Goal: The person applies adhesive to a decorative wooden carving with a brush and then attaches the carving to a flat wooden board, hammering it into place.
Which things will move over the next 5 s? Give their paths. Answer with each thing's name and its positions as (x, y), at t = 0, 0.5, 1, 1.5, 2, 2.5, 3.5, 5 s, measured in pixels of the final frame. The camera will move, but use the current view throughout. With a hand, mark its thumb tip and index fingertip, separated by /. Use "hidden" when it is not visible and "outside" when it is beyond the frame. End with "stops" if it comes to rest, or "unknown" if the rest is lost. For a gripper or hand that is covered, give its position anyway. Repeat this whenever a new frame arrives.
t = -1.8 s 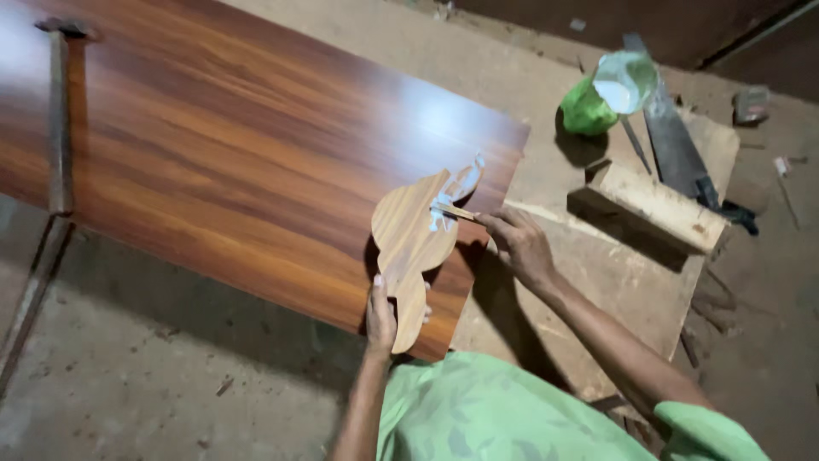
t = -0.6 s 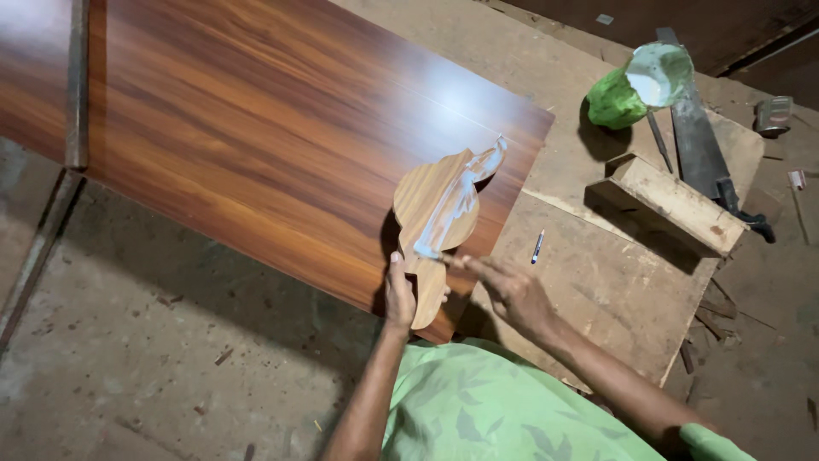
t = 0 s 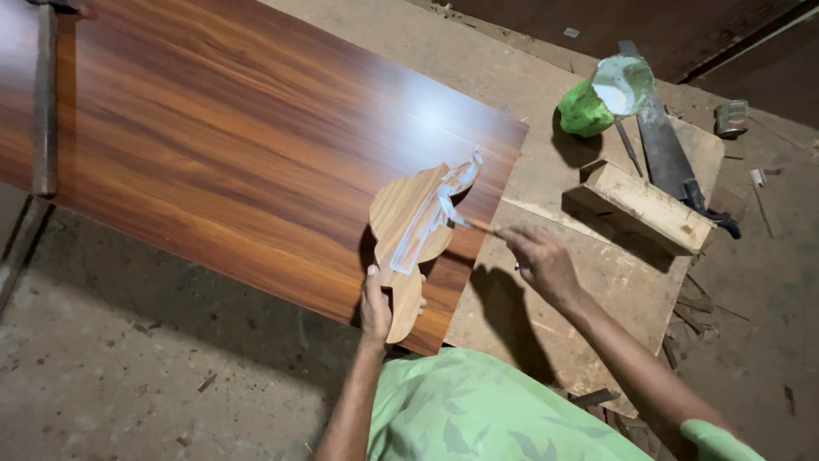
decorative wooden carving: (411, 237) (412, 238) (411, 241) (415, 241) (407, 235) (396, 226) (416, 224) (435, 224)
small wooden-handled glue brush: (484, 228) (462, 266) (471, 236) (476, 217) (628, 136) (639, 93) (659, 114) (470, 263)
left hand: (369, 267)/(404, 262) (372, 267)/(410, 264) (370, 271)/(407, 266) (372, 270)/(407, 268) (368, 268)/(407, 265) (361, 261)/(398, 258) (380, 258)/(411, 251) (392, 256)/(431, 251)
right hand: (510, 247)/(498, 229) (493, 277)/(476, 263) (491, 251)/(477, 233) (502, 240)/(487, 219) (642, 177)/(632, 146) (657, 99)/(638, 91) (668, 123)/(660, 108) (500, 280)/(485, 261)

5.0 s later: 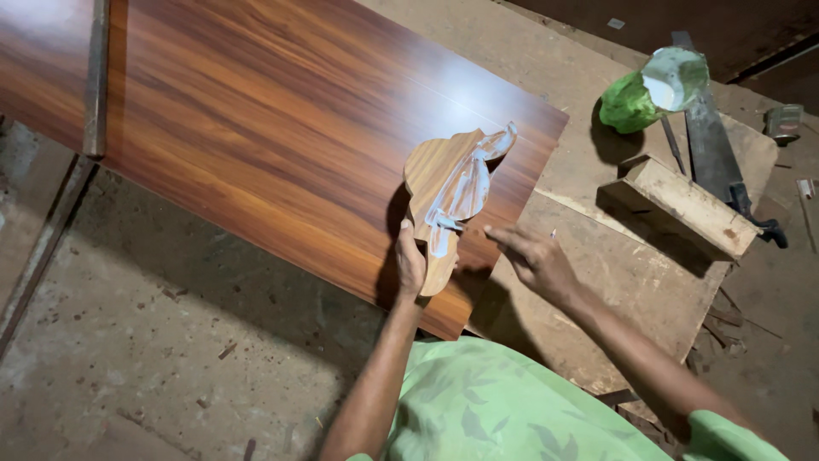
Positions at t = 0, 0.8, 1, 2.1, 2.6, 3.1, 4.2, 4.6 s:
decorative wooden carving: (447, 193) (448, 191) (449, 193) (424, 204) (465, 209) (458, 202) (434, 211) (447, 215)
small wooden-handled glue brush: (476, 232) (478, 293) (477, 255) (536, 248) (586, 244) (607, 261) (560, 219) (691, 118)
left hand: (402, 220)/(441, 221) (410, 221)/(449, 221) (411, 225)/(441, 216) (428, 254)/(437, 238) (422, 218)/(433, 187) (423, 181)/(452, 160) (356, 259)/(350, 243) (392, 227)/(383, 210)
right hand: (504, 250)/(491, 230) (509, 303)/(491, 285) (507, 274)/(493, 256) (553, 274)/(547, 252) (596, 273)/(595, 249) (614, 285)/(616, 264) (573, 239)/(571, 217) (712, 150)/(696, 120)

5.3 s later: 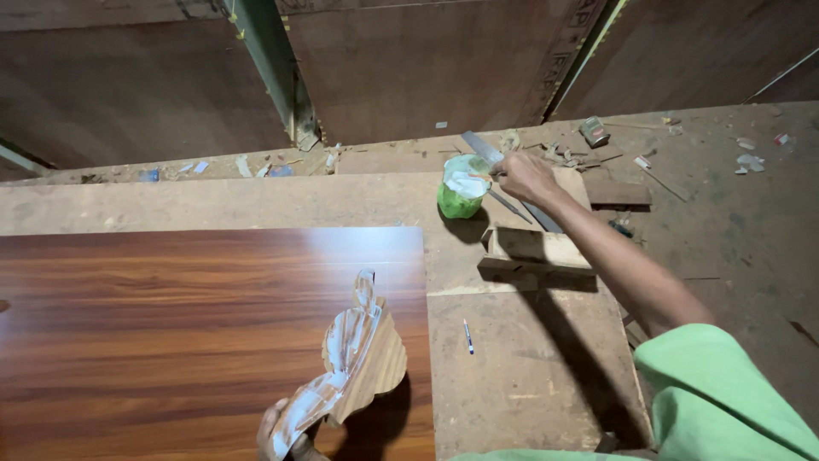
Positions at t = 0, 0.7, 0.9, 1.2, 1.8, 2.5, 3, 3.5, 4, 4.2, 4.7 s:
small wooden-handled glue brush: (493, 172) (433, 311) (409, 336) (406, 316) (404, 294) (407, 293) (417, 301) (413, 293) (418, 321) (412, 319) (405, 348)
left hand: (296, 411)/(277, 394) (289, 444)/(271, 423) (290, 450)/(273, 427) (289, 451)/(271, 427) (286, 449)/(268, 428) (283, 447)/(267, 425) (288, 445)/(271, 424) (298, 441)/(278, 422) (297, 442)/(277, 422) (295, 442)/(275, 422) (283, 442)/(266, 422)
right hand: (511, 179)/(490, 169) (454, 314)/(438, 306) (440, 341)/(417, 327) (440, 325)/(418, 311) (437, 307)/(414, 292) (437, 301)/(417, 287) (451, 312)/(429, 300) (450, 306)/(423, 290) (443, 333)/(424, 320) (438, 329)/(419, 315) (428, 363)/(406, 342)

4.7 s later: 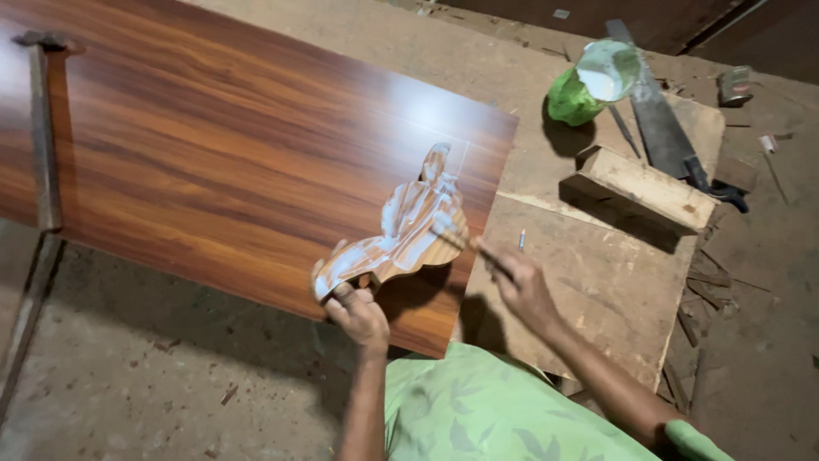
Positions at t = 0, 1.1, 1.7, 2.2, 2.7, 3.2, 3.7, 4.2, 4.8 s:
decorative wooden carving: (415, 230) (415, 228) (409, 221) (414, 219) (422, 214) (420, 214) (418, 212) stops
small wooden-handled glue brush: (472, 245) (511, 251) (609, 78) (629, 76) (510, 228) (501, 198) (484, 250) (510, 214) (473, 228)
right hand: (490, 267)/(476, 239) (539, 263)/(521, 243) (611, 79)/(614, 82) (639, 89)/(620, 79) (538, 251)/(523, 232) (523, 224)/(512, 205) (509, 274)/(498, 252) (540, 244)/(527, 220) (500, 253)/(489, 229)

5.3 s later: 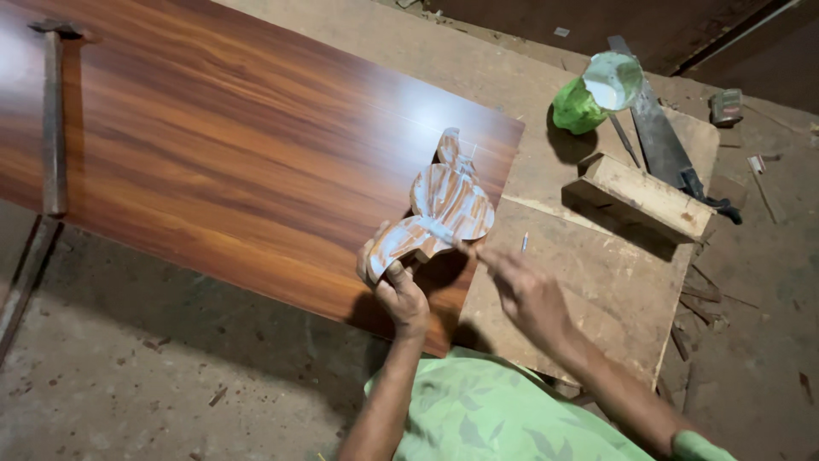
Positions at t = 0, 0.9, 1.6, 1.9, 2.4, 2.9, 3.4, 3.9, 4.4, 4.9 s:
decorative wooden carving: (444, 210) (439, 213) (445, 214) (440, 214) (443, 214) (440, 212) (446, 211) (408, 187) (121, 235) outside
small wooden-handled glue brush: (467, 248) (484, 228) (464, 180) (477, 171) (522, 205) (655, 63) (653, 73) (653, 73) hidden hidden
left hand: (392, 266)/(375, 242) (371, 267)/(350, 243) (394, 272)/(374, 238) (394, 267)/(374, 239) (365, 258)/(354, 233) (349, 206)/(332, 192) (363, 222)/(343, 204) (299, 252)/(293, 232) outside/(14, 333) outside
right hand: (491, 277)/(480, 251) (509, 248)/(493, 225) (501, 190)/(483, 184) (521, 182)/(496, 168) (536, 231)/(531, 211) (672, 95)/(662, 72) (665, 99)/(657, 77) (405, 264)/(400, 244) (106, 346)/(107, 282) outside

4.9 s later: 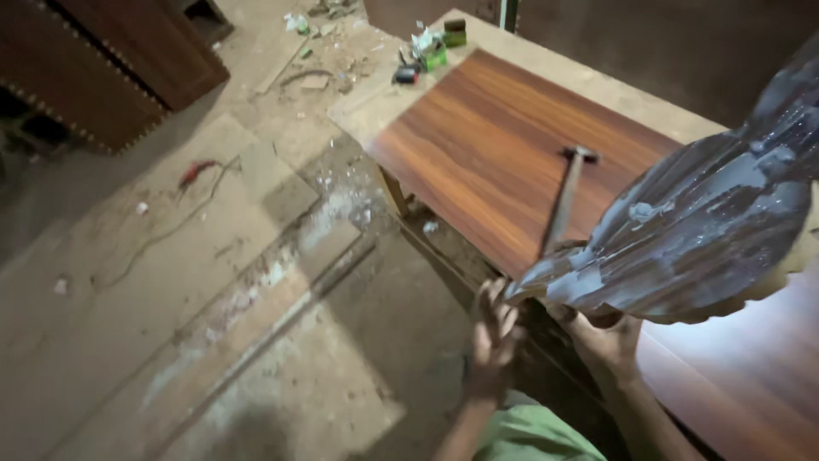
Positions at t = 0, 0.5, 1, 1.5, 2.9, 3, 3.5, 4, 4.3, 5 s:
decorative wooden carving: (697, 224) (531, 107) (501, 198) (452, 160) (452, 132) stops
left hand: (514, 329)/(488, 287) (351, 247)/(356, 243) (403, 163)/(410, 157) (466, 123)/(489, 107) (447, 134)/(477, 114) (423, 146)/(463, 136) (417, 157)/(449, 159) (416, 152)/(443, 157) stops
right hand: (559, 301)/(573, 280) (490, 181)/(532, 149) (450, 240)/(484, 228) (414, 185)/(441, 176) (419, 159)/(444, 153) (419, 158)/(444, 153) (418, 154)/(439, 155) (401, 204)/(414, 211) (400, 198)/(413, 204) (398, 191)/(412, 195)

